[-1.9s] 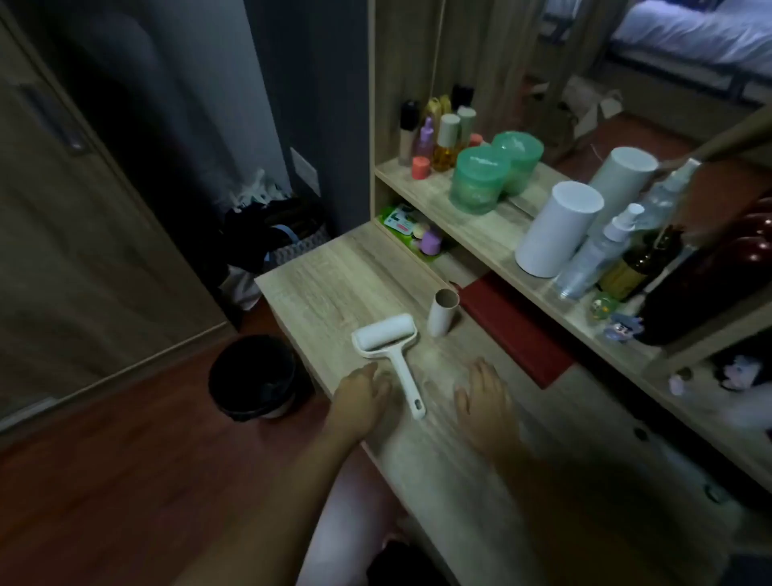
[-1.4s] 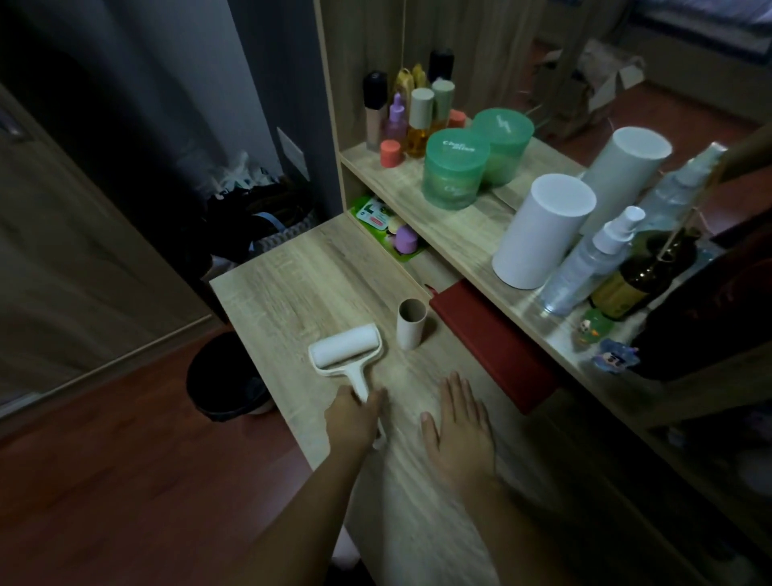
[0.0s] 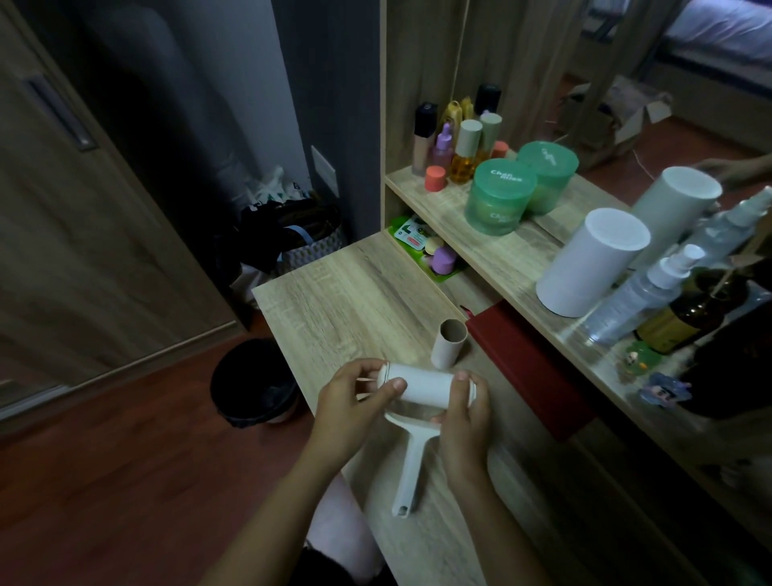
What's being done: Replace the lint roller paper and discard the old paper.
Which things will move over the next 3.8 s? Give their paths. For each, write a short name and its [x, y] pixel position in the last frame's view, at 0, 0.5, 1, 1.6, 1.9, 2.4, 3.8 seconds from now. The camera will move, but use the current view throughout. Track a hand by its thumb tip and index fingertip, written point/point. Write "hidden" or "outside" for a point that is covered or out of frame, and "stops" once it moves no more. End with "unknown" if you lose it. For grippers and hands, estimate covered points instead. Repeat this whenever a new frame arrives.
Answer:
white lint roller handle: [417, 436] [420, 437] [420, 439] [435, 458] [444, 472] stops
white lint paper roll: [426, 387] [422, 379] [428, 379] [422, 397] [414, 398] [385, 395] [371, 392]
left hand: [401, 381]/[391, 366] [402, 374]/[378, 378] [395, 361]/[396, 338] [402, 391]/[381, 365] [391, 393]/[375, 377] [363, 393]/[348, 381] [353, 388]/[339, 370]
right hand: [459, 374]/[453, 366] [459, 361]/[450, 357] [456, 366]/[448, 365] [467, 382]/[447, 376] [466, 393]/[445, 386] [458, 413]/[450, 428] [439, 377]/[433, 376]

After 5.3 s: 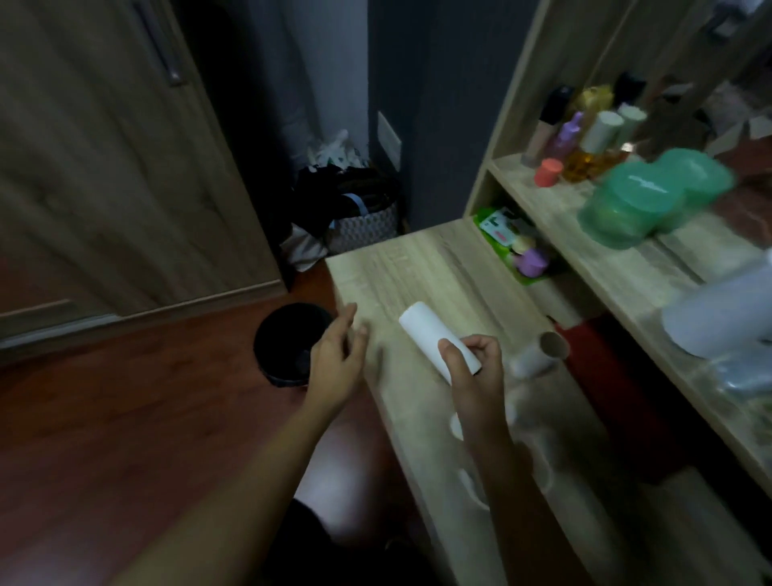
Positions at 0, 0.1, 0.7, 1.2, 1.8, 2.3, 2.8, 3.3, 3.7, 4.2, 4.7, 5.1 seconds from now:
white lint paper roll: [438, 342] [406, 331] [322, 340] [303, 359] stops
white lint paper roll: [539, 355] [539, 355] [539, 355] [539, 355] [539, 355] [539, 355] [539, 355] [533, 357] [542, 358] [557, 359] [476, 346] [437, 318]
white round end cap: [510, 413] [510, 413] [510, 413] [510, 413] [510, 413] [510, 413] [510, 413] [510, 413] [510, 413] [510, 413] [510, 413] [486, 412]
white round end cap: [458, 426] hidden hidden hidden hidden hidden [494, 447] [496, 436] [569, 383] [574, 385] hidden hidden
left hand: [366, 326]/[354, 303] [314, 305]/[310, 290] [253, 318]/[242, 313] [260, 347]/[250, 339] [226, 276]/[222, 273] [323, 309]/[320, 294] [474, 429]/[472, 403] [479, 434]/[478, 408] [526, 379]/[519, 352] [531, 376]/[518, 337] [454, 342]/[418, 317] [400, 321]/[395, 307]
right hand: [443, 347]/[458, 348] [389, 327]/[403, 327] [293, 326]/[303, 324] [283, 346]/[301, 336] [260, 281]/[282, 274] [360, 326]/[380, 298] [522, 356]/[540, 322] [539, 350]/[544, 326] [573, 343]/[563, 329] [576, 338]/[577, 331] [519, 357]/[509, 339] [488, 458]/[483, 427]

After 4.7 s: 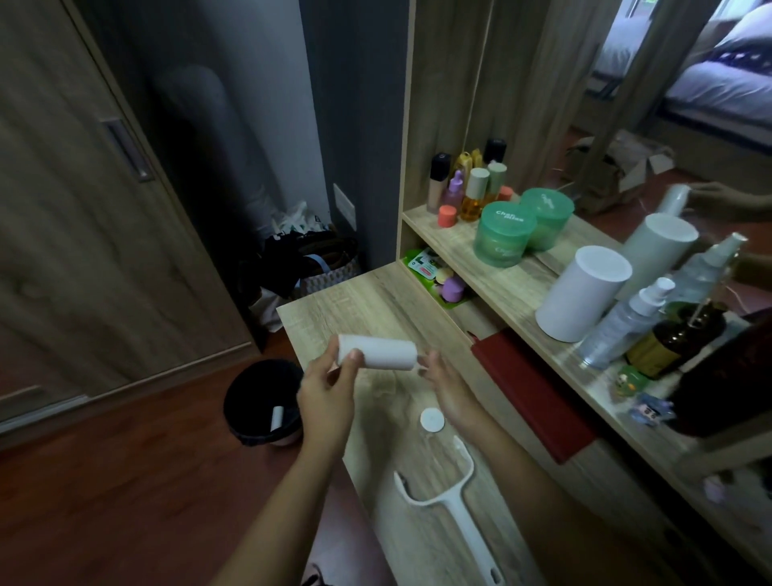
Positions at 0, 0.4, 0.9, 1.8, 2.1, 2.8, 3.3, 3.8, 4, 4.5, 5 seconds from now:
white lint roller handle: [454, 499] [454, 499] [454, 499] [454, 499] [454, 499] [451, 498] [438, 415] [437, 406] [432, 392] [416, 375] [414, 374]
white lint paper roll: [378, 353] [343, 334] [364, 342] [377, 344] [365, 336] [397, 350] [371, 371] [384, 384] [379, 370] [377, 343] [378, 340]
white round end cap: [432, 419] [419, 422] [410, 340] [420, 348] [405, 341] [421, 347] [388, 399] hidden hidden hidden hidden
left hand: [354, 349]/[333, 336] [310, 337]/[312, 330] [330, 338]/[337, 334] [343, 337]/[342, 333] [347, 320]/[338, 320] [375, 339]/[380, 343] [359, 348]/[359, 340] [375, 361]/[378, 332] [377, 347]/[375, 313] [397, 366]/[380, 307] [396, 367]/[383, 309]
right hand: [425, 362]/[422, 350] [424, 463]/[418, 436] [409, 356]/[409, 327] [414, 355]/[415, 334] [400, 351]/[403, 325] [465, 471]/[469, 485] [440, 375]/[438, 406] [432, 365]/[437, 393] [430, 357]/[434, 383] [425, 336]/[418, 355] [429, 334]/[416, 355]

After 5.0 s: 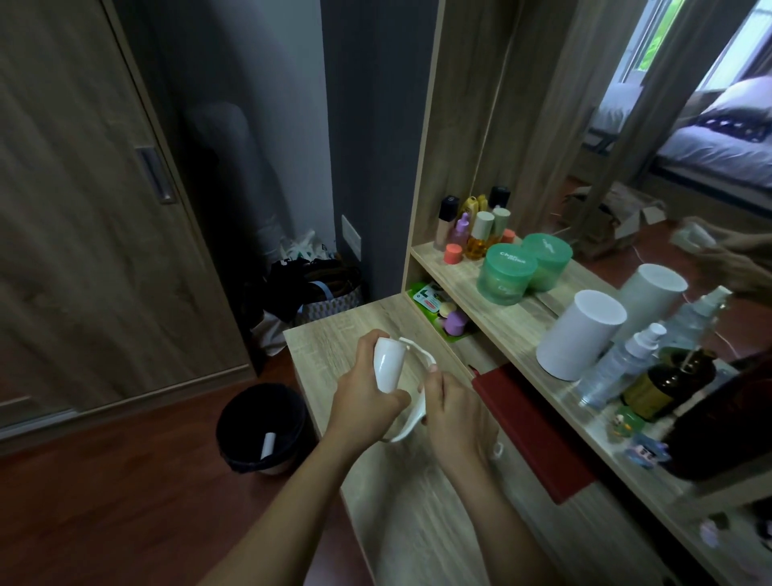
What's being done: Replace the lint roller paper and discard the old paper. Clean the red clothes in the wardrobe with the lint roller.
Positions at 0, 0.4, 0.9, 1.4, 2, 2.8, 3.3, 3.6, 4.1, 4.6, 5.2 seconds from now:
white lint roller handle: [422, 401] [423, 400] [414, 397] [420, 393] [428, 397] [445, 372] [240, 286] [107, 245] [99, 162] [150, 119] [111, 102]
white lint paper roll: [387, 367] [392, 368] [379, 355] [396, 349] [408, 344] [423, 317] [249, 260] [143, 227] [139, 161] [176, 124] [148, 110]
wooden sliding wardrobe door: [103, 224] [103, 224] [103, 224] [103, 224] [103, 224] [103, 224] [103, 224] [103, 224] [103, 224] outside outside
left hand: [403, 394]/[393, 338] [404, 394]/[399, 343] [394, 376]/[375, 341] [397, 372]/[402, 321] [402, 366]/[406, 316] [388, 344]/[381, 323] [168, 258]/[172, 232] [48, 229]/[54, 206] [79, 197]/[87, 194] [139, 188]/[139, 193] [131, 185]/[139, 188]
right hand: [436, 364]/[422, 384] [438, 364]/[427, 384] [409, 423]/[420, 413] [411, 409]/[422, 411] [414, 408]/[422, 413] [426, 379]/[440, 393] [261, 303]/[281, 321] [146, 260]/[170, 283] [143, 190]/[158, 211] [176, 148]/[186, 163] [145, 133]/[155, 151]

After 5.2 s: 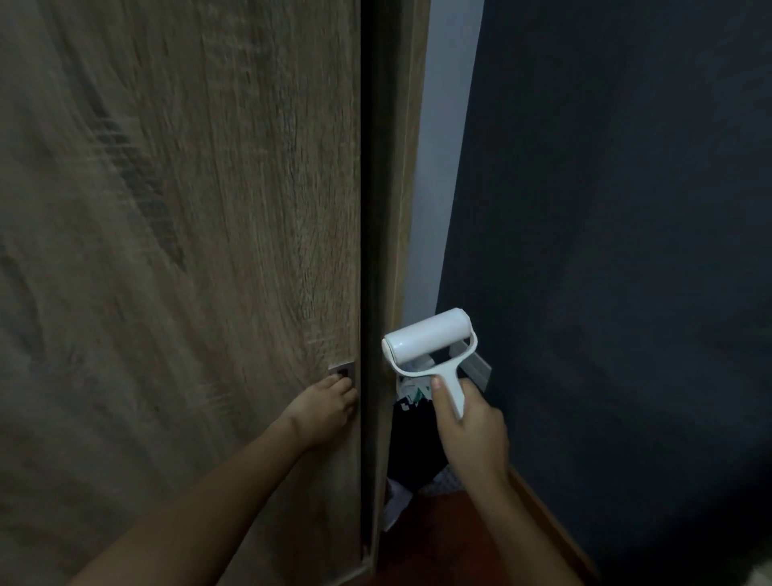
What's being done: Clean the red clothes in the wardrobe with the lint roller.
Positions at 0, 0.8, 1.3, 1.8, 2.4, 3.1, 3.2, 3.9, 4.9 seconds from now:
white lint roller handle: [448, 373] [188, 423] [89, 415] [93, 387] [216, 317] [21, 275] outside outside [42, 462]
white lint paper roll: [427, 335] [158, 379] [46, 375] [58, 342] [191, 275] outside outside outside [5, 449]
wooden sliding wardrobe door: [181, 296] outside outside outside stops
red polo shirt on a hanger: hidden [100, 296] [100, 296] [100, 296] [97, 306] outside outside outside outside
left hand: [339, 415]/[338, 409] [64, 505]/[79, 479] outside outside [81, 313]/[71, 327] outside outside outside outside
right hand: [435, 381]/[440, 404] [158, 436]/[194, 462] [56, 433]/[105, 456] [73, 399]/[98, 425] [199, 327]/[205, 357] [13, 293]/[7, 298] outside outside [67, 386]/[158, 392]

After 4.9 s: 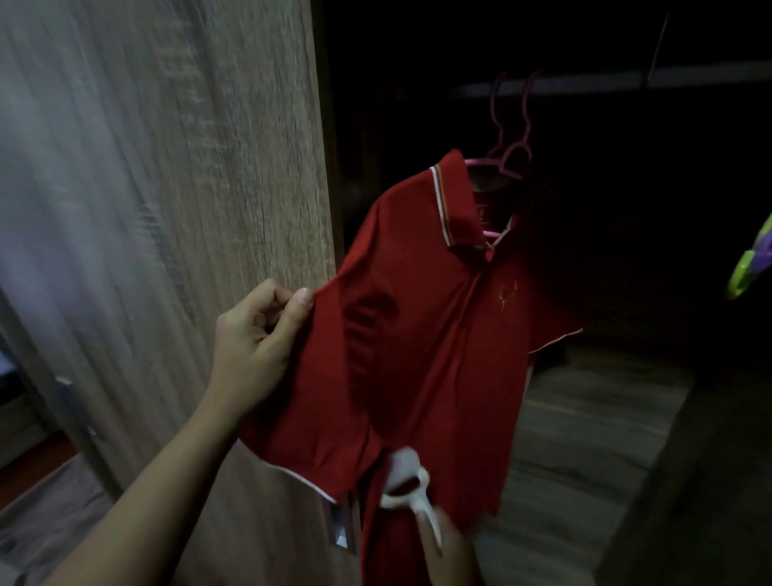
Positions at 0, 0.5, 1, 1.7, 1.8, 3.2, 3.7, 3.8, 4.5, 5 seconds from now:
white lint roller handle: [420, 500] [483, 323] [447, 491] [435, 451] [471, 377] [482, 393] [453, 429] [438, 474] [412, 420] [437, 371]
white lint paper roll: [402, 469] [462, 283] [427, 463] [408, 424] [447, 349] [459, 374] [421, 406] [409, 450] [378, 374] [408, 333]
red polo shirt on a hanger: [422, 356] [424, 352] [435, 357] [435, 368] [438, 365] [465, 354] [460, 357] [458, 358] [460, 366] [443, 371]
right hand: [467, 448]/[510, 480] [473, 350]/[460, 365] [443, 489]/[438, 494] [436, 443]/[434, 467] [468, 384]/[463, 406] [478, 397]/[479, 428] [452, 443]/[454, 472] [440, 480]/[445, 508] [416, 438]/[395, 466] [435, 380]/[421, 405]

